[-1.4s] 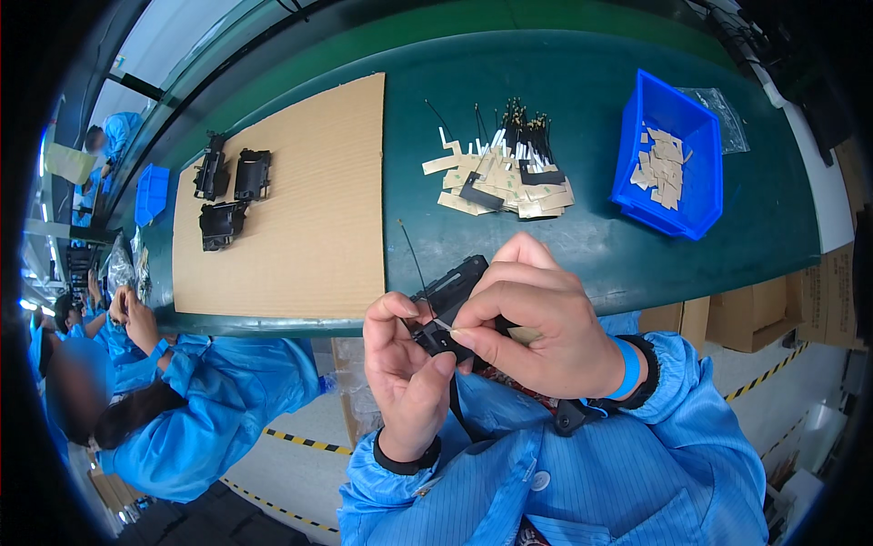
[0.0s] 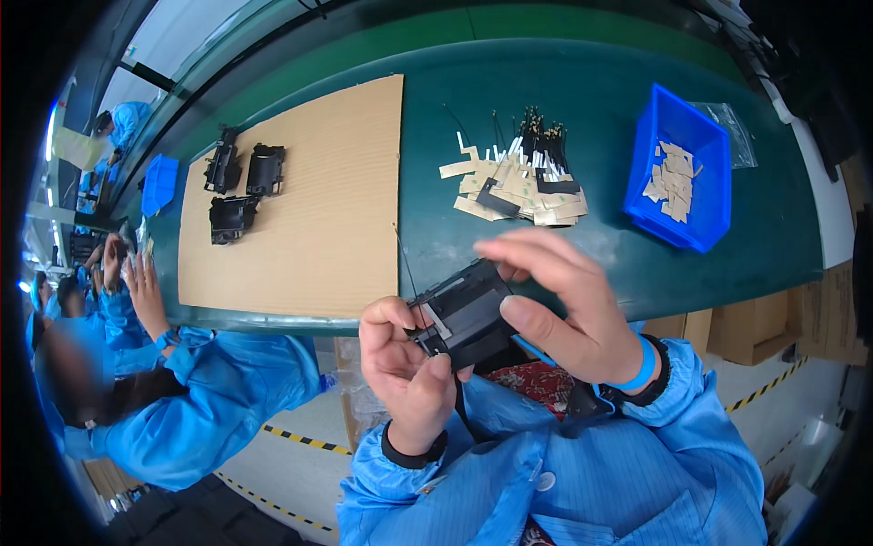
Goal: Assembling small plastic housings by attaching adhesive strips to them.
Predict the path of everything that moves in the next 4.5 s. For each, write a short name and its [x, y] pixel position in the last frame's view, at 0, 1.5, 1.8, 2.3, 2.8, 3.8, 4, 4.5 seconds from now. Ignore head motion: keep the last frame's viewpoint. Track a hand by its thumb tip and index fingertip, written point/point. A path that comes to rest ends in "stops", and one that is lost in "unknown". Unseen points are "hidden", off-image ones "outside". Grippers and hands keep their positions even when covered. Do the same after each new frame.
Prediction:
black plastic housing: [467, 315] [472, 321] [476, 321] [472, 327] [471, 325] [448, 285] [434, 286] [441, 278]
adhesive antenna strip with wire: [436, 339] [436, 342] [440, 343] [440, 339] [440, 337] [432, 321] [421, 324] [425, 319]
left hand: [445, 354]/[404, 309] [435, 346]/[415, 315] [435, 348]/[415, 318] [434, 343]/[412, 315] [433, 341]/[409, 317] [456, 346]/[394, 275] [458, 346]/[381, 286] [433, 365]/[386, 274]
right hand: [507, 304]/[495, 244] [511, 314]/[485, 258] [514, 315]/[488, 258] [506, 325]/[481, 268] [506, 318]/[480, 269] [487, 326]/[497, 290] [479, 319]/[487, 285] [474, 356]/[466, 348]

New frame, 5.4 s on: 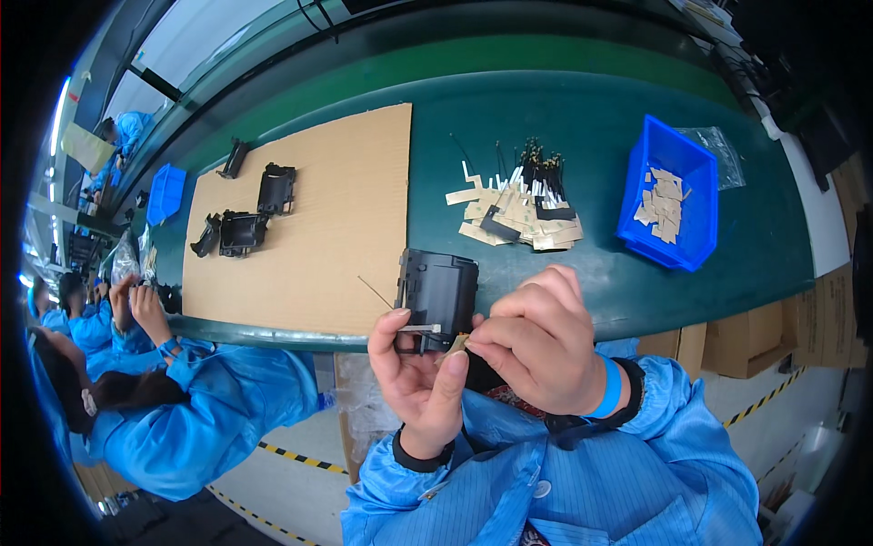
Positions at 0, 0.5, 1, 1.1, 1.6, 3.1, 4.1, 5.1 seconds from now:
black plastic housing: [436, 296] [432, 296] [434, 303] [440, 300] [462, 311] [484, 310] [483, 312] hidden
adhesive antenna strip with wire: [434, 339] [439, 338] [443, 345] [440, 340] [443, 346] [467, 346] [461, 342] hidden
tan backing paper piece: [457, 345] [466, 343] [468, 348] [491, 323] [666, 208] hidden hidden hidden
left hand: [460, 364]/[392, 308] [466, 362]/[400, 324] [474, 362]/[399, 324] [473, 363]/[396, 313] [461, 380]/[402, 301] [496, 372]/[441, 307] [492, 367]/[432, 288] [369, 36]/[349, 39]
right hand: [481, 345]/[487, 336] [477, 358]/[484, 336] [483, 344]/[496, 334] [523, 307]/[535, 298] [660, 221]/[669, 206] unknown

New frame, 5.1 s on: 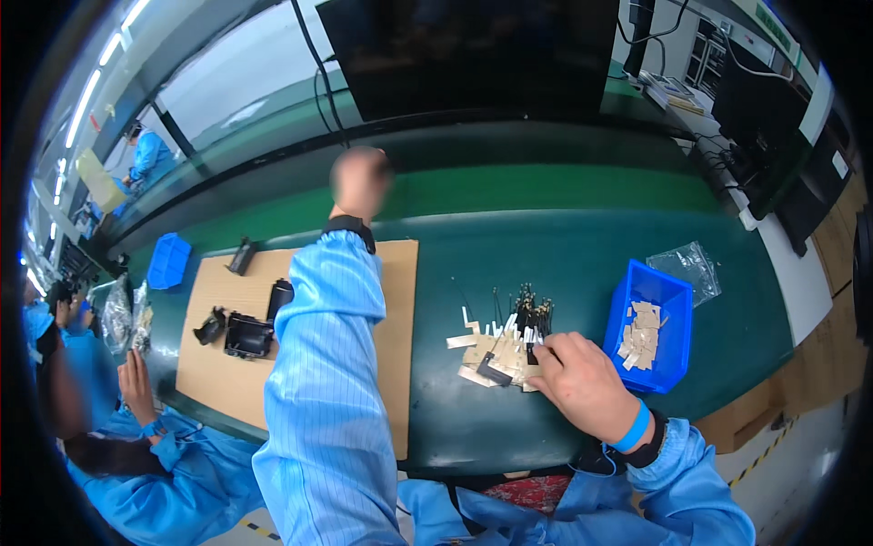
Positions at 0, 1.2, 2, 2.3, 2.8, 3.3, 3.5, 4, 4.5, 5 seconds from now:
adhesive antenna strip with wire: hidden [545, 395] [482, 479] [487, 481] [511, 490] [510, 472] [514, 463] [501, 465] [473, 474] [478, 485]
tan backing paper piece: hidden hidden hidden [496, 483] [529, 454] [666, 325] hidden hidden hidden hidden
left hand: [380, 153]/[360, 150] [493, 448]/[488, 396] [488, 489]/[495, 473] [493, 489]/[494, 480] [503, 501]/[509, 493] [507, 495]/[517, 478] [509, 486]/[521, 468] [481, 484]/[480, 466] [464, 485]/[459, 480] [474, 493]/[467, 487]
right hand: [540, 381]/[545, 356] [554, 398]/[545, 389] [505, 486]/[499, 474] [506, 485]/[507, 479] [544, 449]/[547, 445] [678, 325]/[680, 318] [565, 464]/[560, 444] [522, 468]/[510, 452] [501, 484]/[495, 450] [485, 486]/[480, 478]

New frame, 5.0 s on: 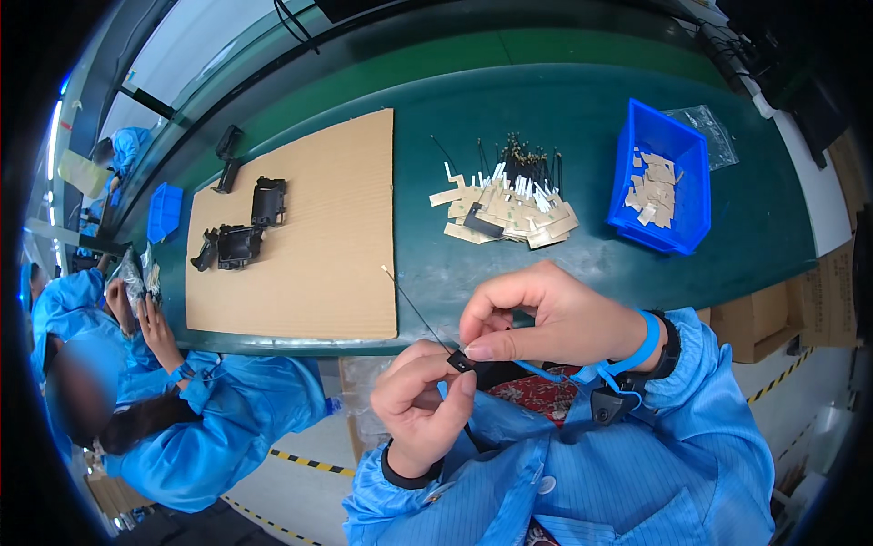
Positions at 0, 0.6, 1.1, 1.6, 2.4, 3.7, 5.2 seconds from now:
black plastic housing: [239, 246] [239, 246] [239, 246] [239, 246] [239, 246] [482, 325] [467, 315]
adhesive antenna strip with wire: [471, 363] [449, 294] [454, 275] [443, 297] [457, 273] [553, 314] [461, 354]
left hand: [470, 376]/[461, 368] [399, 315]/[388, 288] [360, 276]/[350, 267] [443, 316]/[438, 306] [295, 256]/[269, 232] [440, 367]/[431, 302] [466, 384]/[432, 295]
right hand: [474, 360]/[470, 352] [468, 296]/[469, 286] [458, 268]/[462, 260] [451, 291]/[456, 279] [466, 267]/[472, 260] [555, 292]/[552, 287] [483, 349]/[482, 341]

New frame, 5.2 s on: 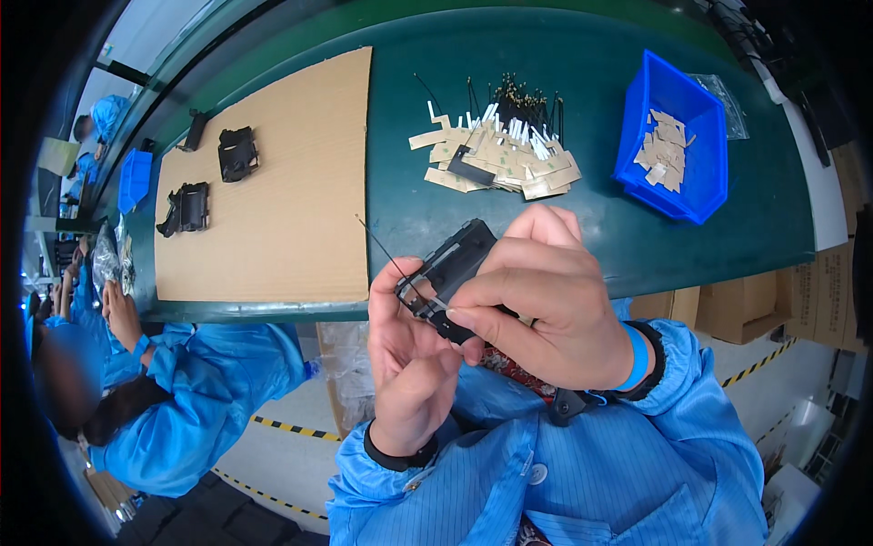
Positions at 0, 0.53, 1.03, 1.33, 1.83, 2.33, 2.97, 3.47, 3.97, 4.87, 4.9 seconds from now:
black plastic housing: [450, 273] [451, 272] [450, 271] [448, 271] [449, 271] [450, 271] [447, 270] [456, 274] [469, 285] [474, 295] [472, 297]
adhesive antenna strip with wire: [443, 321] [445, 317] [446, 314] [446, 313] [447, 312] [444, 310] [440, 305] [444, 303] [440, 303] [448, 309] [448, 311]
left hand: [449, 356]/[410, 249] [455, 346]/[415, 251] [454, 340]/[415, 249] [451, 339]/[416, 251] [451, 331]/[418, 250] [448, 323]/[417, 247] [445, 316]/[416, 246] [439, 321]/[425, 245] [434, 316]/[428, 240] [453, 327]/[433, 247] [449, 327]/[432, 249]
right hand: [470, 315]/[470, 306] [472, 307]/[472, 300] [473, 305]/[475, 302] [471, 305]/[467, 296] [473, 304]/[469, 296] [473, 303]/[472, 298] [472, 304]/[473, 298] [487, 295]/[485, 288] [506, 260]/[485, 224] [510, 270]/[477, 240] [511, 270]/[478, 239]

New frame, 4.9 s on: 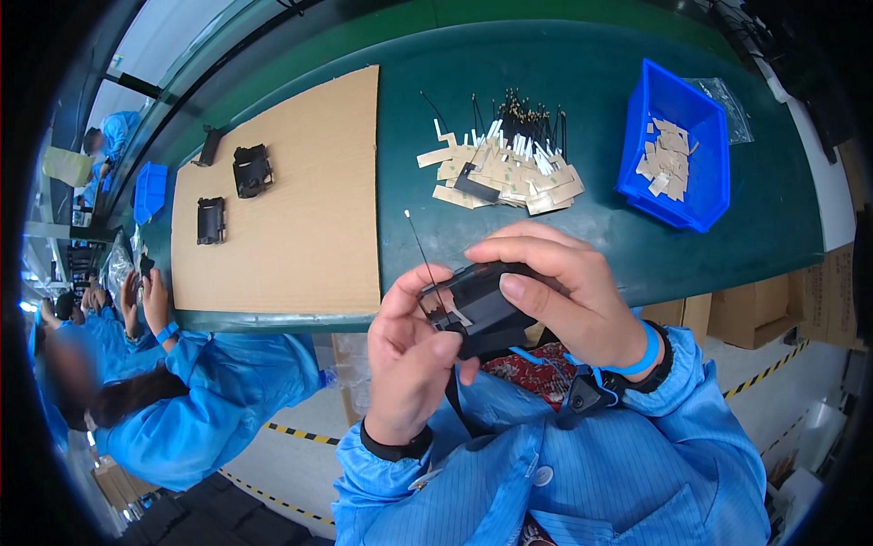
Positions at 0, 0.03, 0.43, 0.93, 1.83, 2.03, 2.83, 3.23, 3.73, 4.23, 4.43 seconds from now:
black plastic housing: [480, 308] [479, 310] [480, 314] [482, 313] [486, 315] [484, 318] [482, 319] [470, 288] [450, 272] [438, 265] [434, 263]
adhesive antenna strip with wire: [453, 324] [453, 325] [452, 331] [456, 328] [464, 328] [460, 329] [462, 334] [443, 308] [429, 304] [420, 312] [427, 312]
left hand: [457, 340]/[439, 264] [453, 340]/[438, 265] [447, 346]/[443, 265] [454, 342]/[443, 269] [463, 336]/[430, 267] [463, 339]/[429, 272] [455, 311]/[419, 267] [457, 334]/[410, 253] [469, 324]/[404, 251] [441, 335]/[386, 262] [446, 332]/[377, 267]
right hand: [511, 286]/[480, 257] [512, 286]/[481, 256] [510, 291]/[479, 260] [509, 288]/[482, 261] [512, 293]/[487, 268] [508, 299]/[482, 272] [503, 300]/[476, 271] [507, 263]/[489, 233] [490, 312]/[492, 288] [482, 323]/[478, 305] [476, 326]/[474, 304]

